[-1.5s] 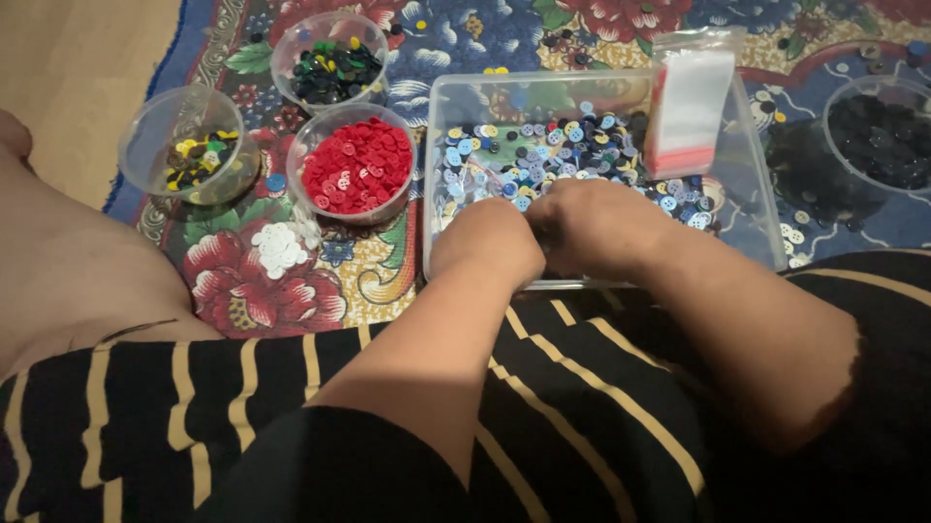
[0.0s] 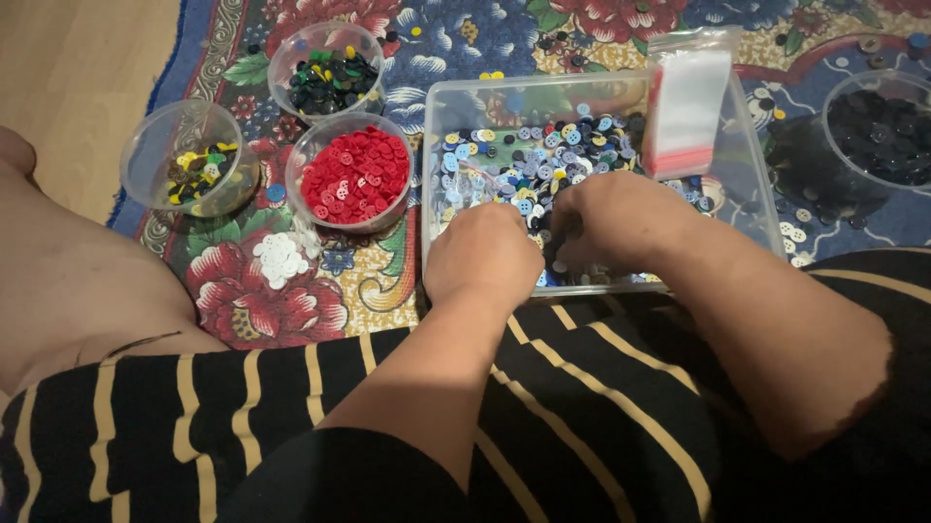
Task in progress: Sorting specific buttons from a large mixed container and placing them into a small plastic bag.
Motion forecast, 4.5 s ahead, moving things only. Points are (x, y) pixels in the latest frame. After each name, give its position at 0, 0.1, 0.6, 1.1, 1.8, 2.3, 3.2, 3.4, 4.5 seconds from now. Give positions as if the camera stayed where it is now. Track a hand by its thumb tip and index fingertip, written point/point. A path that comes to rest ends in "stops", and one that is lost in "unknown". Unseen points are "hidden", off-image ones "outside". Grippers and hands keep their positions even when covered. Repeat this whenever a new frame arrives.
left hand: (508, 241)/(513, 246) (505, 241)/(513, 250) (510, 241)/(515, 249) (522, 238)/(519, 245) (507, 231)/(520, 221) (513, 231)/(516, 231) (533, 196)/(536, 211) (536, 199)/(539, 213) (533, 194)/(537, 203)
right hand: (571, 260)/(557, 238) (569, 260)/(555, 242) (573, 277)/(563, 273) (577, 244)/(560, 244) (649, 170)/(638, 156) (598, 171)/(601, 162) (651, 166)/(643, 156) (610, 184)/(621, 162) (585, 185)/(594, 163)

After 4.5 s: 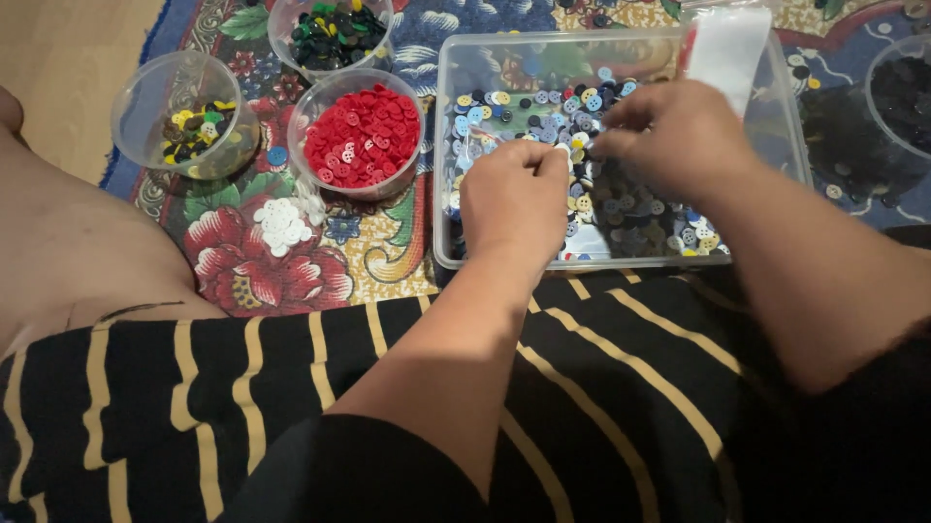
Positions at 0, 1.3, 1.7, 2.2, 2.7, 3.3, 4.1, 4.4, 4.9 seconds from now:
small clear zip bag: hidden hidden hidden hidden (526, 145) (531, 147) (541, 151) (547, 157) (547, 168)
white button: (561, 151) (500, 123) (508, 116) (505, 117) hidden hidden hidden hidden hidden
left hand: (554, 158)/(556, 169) (497, 137)/(495, 134) (504, 125)/(504, 135) (504, 121)/(506, 128) (518, 157)/(519, 167) (518, 171)/(526, 174) (543, 173)/(543, 192) (532, 167)/(529, 184) (528, 153)/(518, 178)
right hand: (606, 151)/(616, 128) (515, 161)/(515, 153) (533, 153)/(538, 161) (504, 188)/(508, 100) (519, 180)/(513, 122) (534, 167)/(508, 128) (550, 131)/(543, 144) (555, 123)/(547, 141) (530, 209)/(512, 125)

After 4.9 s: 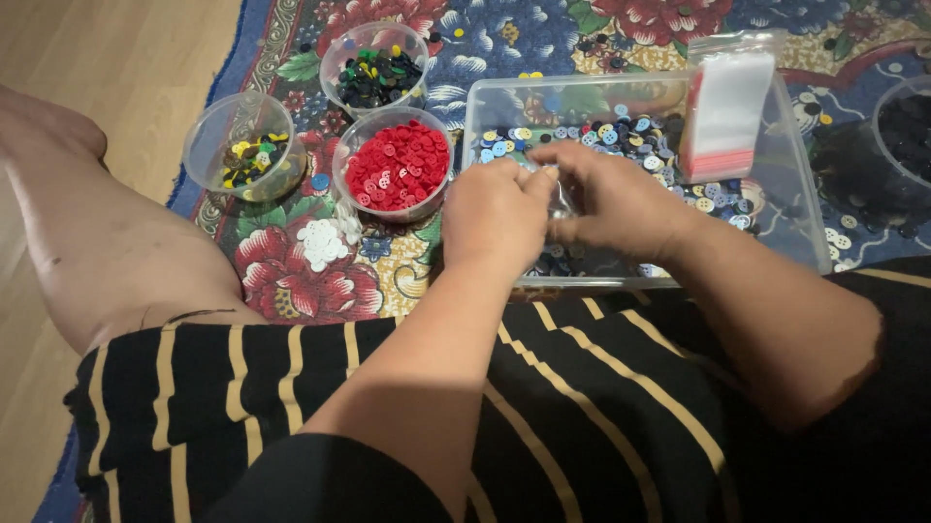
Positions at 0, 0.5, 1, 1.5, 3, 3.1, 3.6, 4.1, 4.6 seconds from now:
small clear zip bag: (560, 196) (542, 168) (526, 166) (529, 181) (558, 198) (559, 195) (559, 179) (558, 196) (557, 190)
white button: hidden hidden hidden hidden hidden hidden hidden (622, 190) (580, 159)
left hand: (541, 183)/(533, 205) (537, 183)/(529, 202) (516, 172)/(514, 189) (528, 197)/(524, 196) (565, 226)/(533, 159) (563, 228)/(536, 163) (565, 210)/(536, 176) (562, 214)/(536, 179) (556, 215)/(533, 178)
right hand: (543, 234)/(527, 157) (644, 152)/(626, 148) (596, 203)/(592, 194) (543, 189)/(550, 184) (573, 177)/(575, 186) (569, 194)/(561, 188) (607, 158)/(607, 167) (634, 197)/(637, 181) (594, 161)/(591, 157)

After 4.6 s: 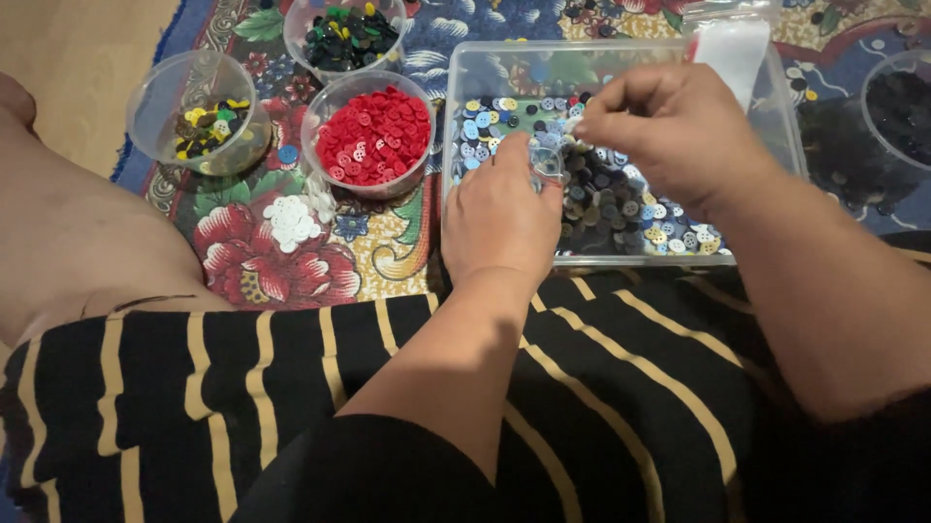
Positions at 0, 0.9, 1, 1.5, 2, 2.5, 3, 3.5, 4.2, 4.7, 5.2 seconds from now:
white button: hidden (602, 99) (596, 102) (542, 119) hidden hidden hidden hidden hidden hidden hidden
left hand: (546, 188)/(522, 149) (545, 186)/(522, 152) (539, 188)/(519, 148) (543, 190)/(517, 145) (543, 185)/(517, 143) (534, 181)/(508, 133) (536, 183)/(512, 136) stops
right hand: (588, 130)/(585, 125) (603, 116)/(606, 128) (597, 111)/(599, 118) (546, 135)/(545, 137) (585, 119)/(565, 108) (569, 167)/(573, 156) (566, 109)/(566, 119) (556, 180)/(559, 168) (571, 107)/(567, 114) (561, 135)/(568, 131) (548, 137)/(539, 138)

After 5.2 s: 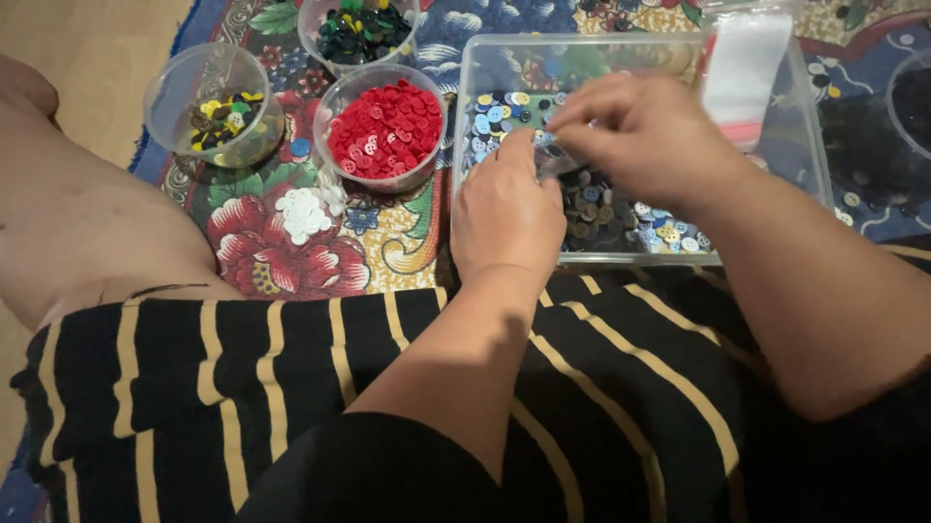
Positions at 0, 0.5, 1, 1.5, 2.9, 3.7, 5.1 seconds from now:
small clear zip bag: (553, 158) (544, 151) (544, 154) (525, 141) (527, 153) (548, 145) (535, 146)
left hand: (545, 186)/(525, 139) (535, 176)/(518, 131) (536, 184)/(520, 132) (517, 161)/(488, 114) (529, 178)/(510, 126) (534, 167)/(522, 137) (531, 161)/(510, 134)
right hand: (563, 135)/(554, 136) (572, 175)/(576, 175) (555, 132)/(551, 133) (573, 175)/(567, 164) (551, 153)/(546, 149) (603, 123)/(598, 118) (549, 185)/(562, 167)

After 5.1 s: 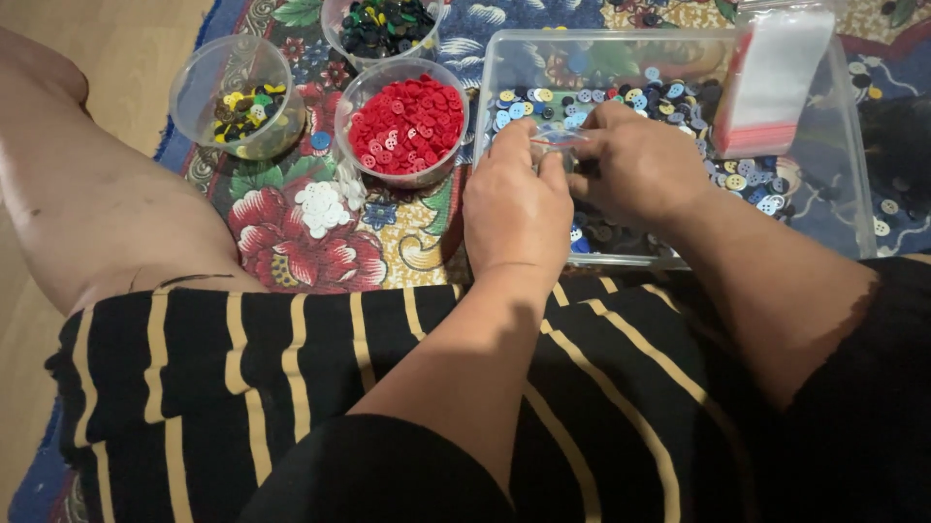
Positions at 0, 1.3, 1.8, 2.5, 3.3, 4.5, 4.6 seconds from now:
small clear zip bag: (557, 142) (563, 126) (570, 132) (575, 129) (567, 146) (576, 163) (578, 152)
left hand: (552, 157)/(531, 130) (561, 138)/(543, 153) (547, 110)/(550, 117) (541, 105)/(544, 144) (581, 157)/(552, 170) (585, 177)/(567, 172) (588, 177)/(565, 174)
right hand: (569, 182)/(583, 164) (587, 164)/(563, 147) (613, 120)/(613, 131) (619, 116)/(612, 137) (606, 175)/(608, 166) (616, 154)/(593, 143) (628, 132)/(598, 123)

